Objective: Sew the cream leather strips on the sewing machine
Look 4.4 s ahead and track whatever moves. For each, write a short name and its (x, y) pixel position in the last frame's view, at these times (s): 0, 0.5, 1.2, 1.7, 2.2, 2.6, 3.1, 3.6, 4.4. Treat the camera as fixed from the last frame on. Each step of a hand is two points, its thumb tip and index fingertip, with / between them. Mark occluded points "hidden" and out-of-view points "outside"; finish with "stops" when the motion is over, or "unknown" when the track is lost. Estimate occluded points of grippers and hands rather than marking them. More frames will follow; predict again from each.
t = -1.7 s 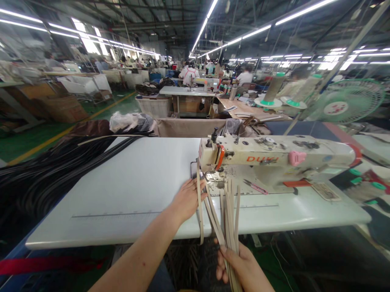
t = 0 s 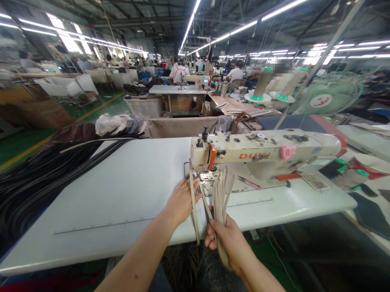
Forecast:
bundle of cream leather strips: (220, 214) (219, 209) (220, 213) (222, 228) (225, 234) stops
right hand: (208, 215)/(209, 209) (206, 211)/(209, 211) (208, 213)/(208, 213) (211, 237)/(210, 235) (215, 248)/(212, 245) (217, 247)/(215, 246) (217, 248)/(215, 246) stops

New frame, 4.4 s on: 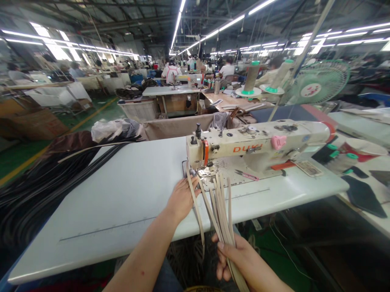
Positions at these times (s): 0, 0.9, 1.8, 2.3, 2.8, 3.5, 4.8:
bundle of cream leather strips: (224, 225) (224, 226) (224, 225) (224, 226) (223, 225) (223, 226) (233, 226)
right hand: (217, 240)/(215, 239) (217, 239)/(215, 239) (216, 239)/(214, 239) (216, 239)/(214, 240) (215, 240)/(214, 240) (216, 240)/(212, 240) (229, 236)/(225, 240)

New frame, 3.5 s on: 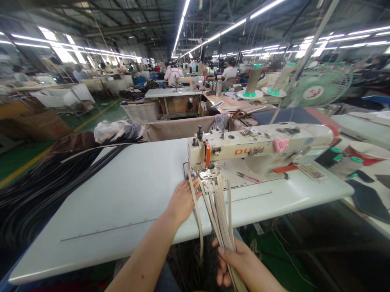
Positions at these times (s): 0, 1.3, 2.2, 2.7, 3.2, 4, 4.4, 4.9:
bundle of cream leather strips: (224, 230) (234, 230) (229, 226) (221, 213) (217, 208) (222, 222) (224, 225) (224, 225)
right hand: (217, 245)/(213, 244) (230, 240)/(226, 244) (219, 228)/(221, 231) (211, 216)/(212, 210) (207, 211)/(209, 205) (213, 227)/(213, 228) (215, 234)/(214, 234) (216, 234)/(214, 234)

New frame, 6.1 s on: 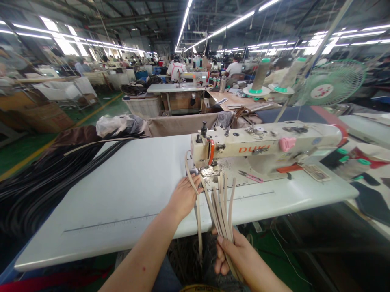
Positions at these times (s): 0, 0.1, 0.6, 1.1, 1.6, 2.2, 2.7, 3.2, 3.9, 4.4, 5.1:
single cream leather strip: (198, 200) (198, 199) (191, 200) (193, 206) (197, 208) stops
left hand: (200, 188)/(202, 179) (200, 188)/(202, 179) (190, 178)/(192, 171) (190, 184)/(196, 189) (201, 188)/(202, 180) stops

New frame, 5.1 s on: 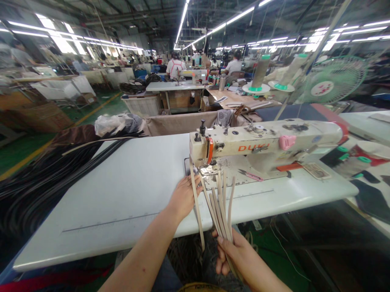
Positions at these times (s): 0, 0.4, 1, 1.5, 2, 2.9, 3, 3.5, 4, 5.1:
bundle of cream leather strips: (224, 225) (225, 224) (229, 215) (224, 214) (218, 203) (216, 200) (217, 201) (220, 217) (220, 225) (221, 225)
right hand: (217, 234)/(214, 234) (217, 233)/(215, 234) (226, 224)/(218, 227) (217, 214)/(216, 209) (208, 201)/(209, 199) (205, 196)/(208, 198) (206, 200)/(209, 203) (213, 223)/(212, 227) (214, 232)/(212, 235) (214, 236)/(214, 236)

